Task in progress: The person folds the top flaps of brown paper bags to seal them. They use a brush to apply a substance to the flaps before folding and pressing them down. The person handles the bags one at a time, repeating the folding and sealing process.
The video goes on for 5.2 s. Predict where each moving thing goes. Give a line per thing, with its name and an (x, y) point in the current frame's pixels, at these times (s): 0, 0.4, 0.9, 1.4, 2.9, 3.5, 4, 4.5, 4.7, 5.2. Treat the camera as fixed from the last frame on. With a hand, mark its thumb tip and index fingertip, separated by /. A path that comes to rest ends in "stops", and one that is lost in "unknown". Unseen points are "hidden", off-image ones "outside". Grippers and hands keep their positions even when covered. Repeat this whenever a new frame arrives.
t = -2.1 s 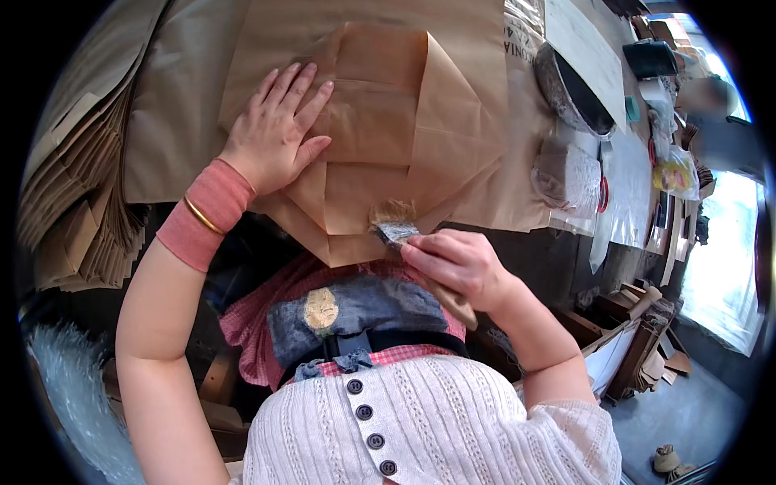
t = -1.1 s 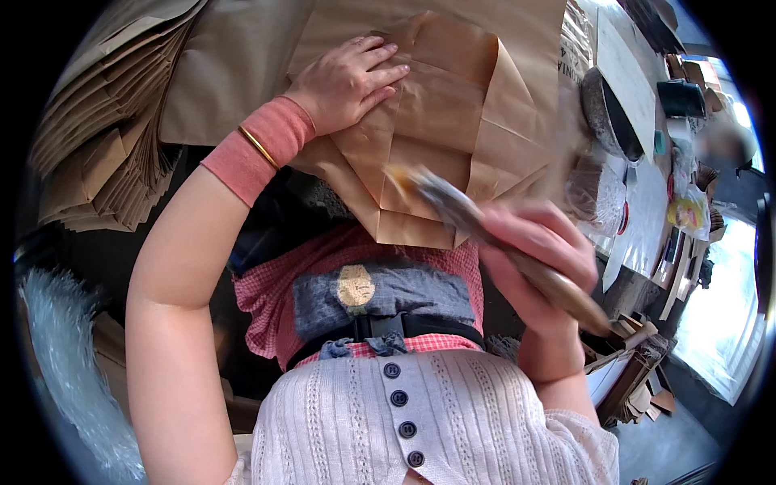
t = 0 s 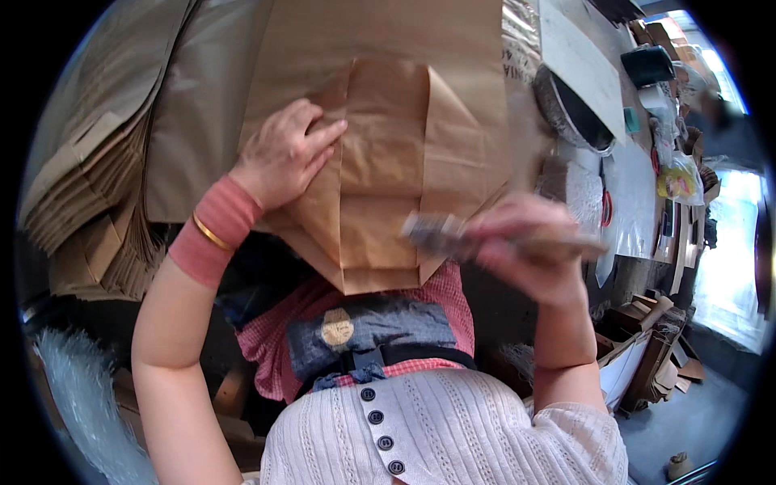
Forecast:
wooden-handled glue brush: (497, 240) (462, 88) (371, 79) (370, 66) (587, 182) stops
brown paper bag: (382, 115) (380, 105) (383, 93) (385, 75) (375, 111) (373, 112) (377, 104) (374, 112) (374, 112) (376, 81)
left hand: (327, 150)/(341, 126) (323, 167)/(345, 138) (333, 169)/(323, 141) (336, 164)/(327, 139) (290, 199)/(311, 169) (301, 260)/(316, 222) (300, 217)/(300, 204) (326, 164)/(309, 170) (339, 144)/(311, 149) (336, 206)/(336, 131)
right hand: (477, 252)/(475, 232) (453, 86)/(455, 87) (359, 75)/(369, 83) (363, 63)/(377, 68) (465, 226)/(431, 185) (440, 268)/(448, 222) (450, 230)/(457, 217) (429, 176)/(444, 179) (426, 160)/(448, 170) (378, 208)/(408, 140)

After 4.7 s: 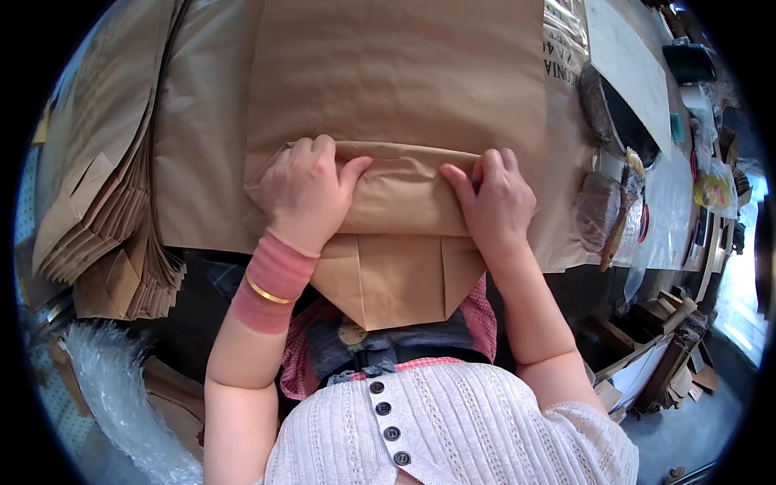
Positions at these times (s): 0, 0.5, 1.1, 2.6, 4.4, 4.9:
brown paper bag: (395, 112) (395, 78) (383, 64) (95, 120) stops
brown paper bag: (400, 281) (400, 281) (400, 281) (392, 115) (410, 130) (394, 105)
left hand: (357, 156)/(326, 164) (357, 223)/(352, 144) (426, 214)/(439, 167) (301, 166)/(298, 146) (319, 161)/(313, 125) (315, 141)/(322, 123)
right hand: (454, 170)/(478, 181) (401, 226)/(433, 154) (529, 197)/(567, 151) (484, 167)/(487, 141) (368, 188)/(375, 179) (331, 146)/(342, 146)

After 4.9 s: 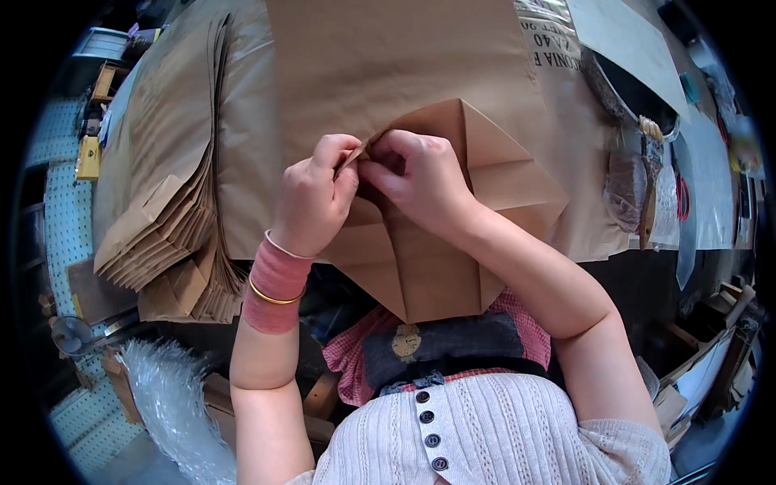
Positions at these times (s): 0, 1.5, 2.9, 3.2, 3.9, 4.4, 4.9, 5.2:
brown paper bag: (406, 121) (385, 131) (388, 140) (396, 141) (404, 162) (399, 157) (397, 146) (399, 148)
left hand: (351, 161)/(354, 145) (367, 168)/(361, 167) (364, 169)/(364, 164) (367, 171)/(361, 170) (365, 181)/(357, 172) (358, 177)/(352, 177) (347, 162)/(342, 163) (352, 173)/(348, 172)
right hand: (364, 163)/(375, 162) (405, 190)/(388, 168) (396, 190)/(385, 174) (400, 191)/(391, 179) (396, 193)/(392, 187) (396, 195)/(387, 186) (393, 204)/(384, 192) (386, 199)/(382, 190)

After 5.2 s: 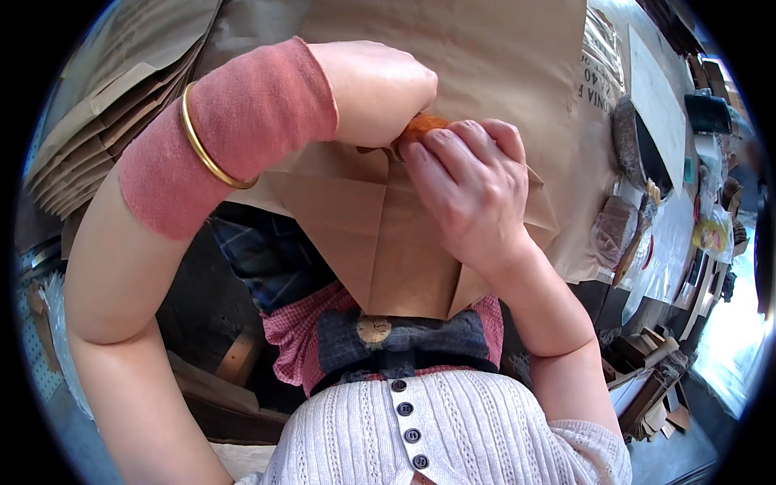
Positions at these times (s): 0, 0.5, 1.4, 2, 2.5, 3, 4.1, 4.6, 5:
brown paper bag: (443, 115) (437, 119) (430, 115) (428, 118) (426, 127) (425, 128) (428, 130) (442, 113) (455, 89)
left hand: (381, 122)/(375, 120) (379, 107)/(376, 101) (375, 114)/(367, 110) (377, 112)/(378, 107) (381, 116)/(378, 105) (376, 111)/(380, 105) (444, 87)/(435, 76) (412, 225)/(405, 214) (348, 182)/(376, 141)
right hand: (420, 167)/(419, 154) (414, 171)/(406, 153) (405, 168)/(408, 162) (402, 177)/(405, 165) (393, 187)/(397, 187) (382, 210)/(390, 201) (399, 262)/(407, 205) (485, 239)/(465, 222) (535, 221)/(529, 171)

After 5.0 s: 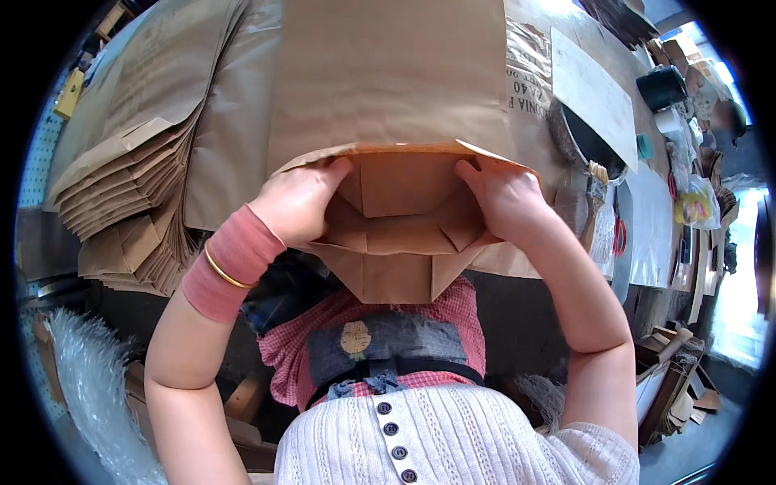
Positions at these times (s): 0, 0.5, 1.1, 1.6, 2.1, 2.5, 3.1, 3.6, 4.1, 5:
wooden-handled glue brush: (594, 206) (594, 206) (624, 199) (622, 173) (624, 177) (401, 190) (541, 199) (469, 183) (404, 206) (452, 137)
brown paper bag: (390, 127) (397, 135) (401, 108) (410, 114) (406, 131) (382, 137) (392, 137) (381, 142) stops
left hand: (317, 212)/(335, 178) (332, 224)/(339, 196) (320, 257)/(324, 222) (324, 253)/(339, 163) (348, 256)/(345, 150) (368, 257)/(357, 143) (343, 253)/(341, 204) (334, 237)/(332, 215) (347, 188)/(336, 181) (366, 191)/(363, 177)
right hand: (484, 225)/(468, 182) (451, 196)/(458, 191) (613, 201)/(615, 189) (618, 174)/(614, 166) (646, 175)/(633, 159) (373, 192)/(372, 197) (528, 204)/(520, 196) (464, 191)/(456, 177) (392, 202)/(390, 205) (486, 151)/(461, 132)

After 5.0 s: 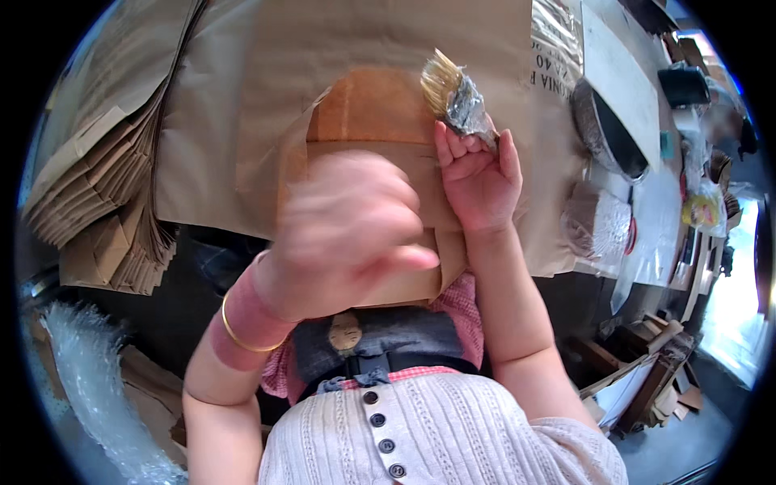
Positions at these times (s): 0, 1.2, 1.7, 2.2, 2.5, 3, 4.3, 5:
wooden-handled glue brush: (467, 112) (486, 244) (457, 257) (446, 254) (524, 268) (564, 160) (394, 46) (617, 200)
brown paper bag: (382, 115) (396, 124) (395, 118) (396, 129) (400, 131) (399, 102) (394, 74) (391, 83)
left hand: (358, 182)/(353, 163) (343, 162)/(354, 105) (340, 136)/(356, 103) (345, 133)/(360, 106) (339, 136)/(356, 109) (334, 158)/(348, 129) (344, 165)/(332, 143) (306, 137)/(304, 111)
right hand: (506, 132)/(479, 107) (485, 260)/(475, 234) (432, 247)/(424, 233) (433, 240)/(432, 246) (499, 273)/(498, 250) (534, 166)/(533, 151) (381, 41)/(396, 53) (576, 224)/(575, 197)

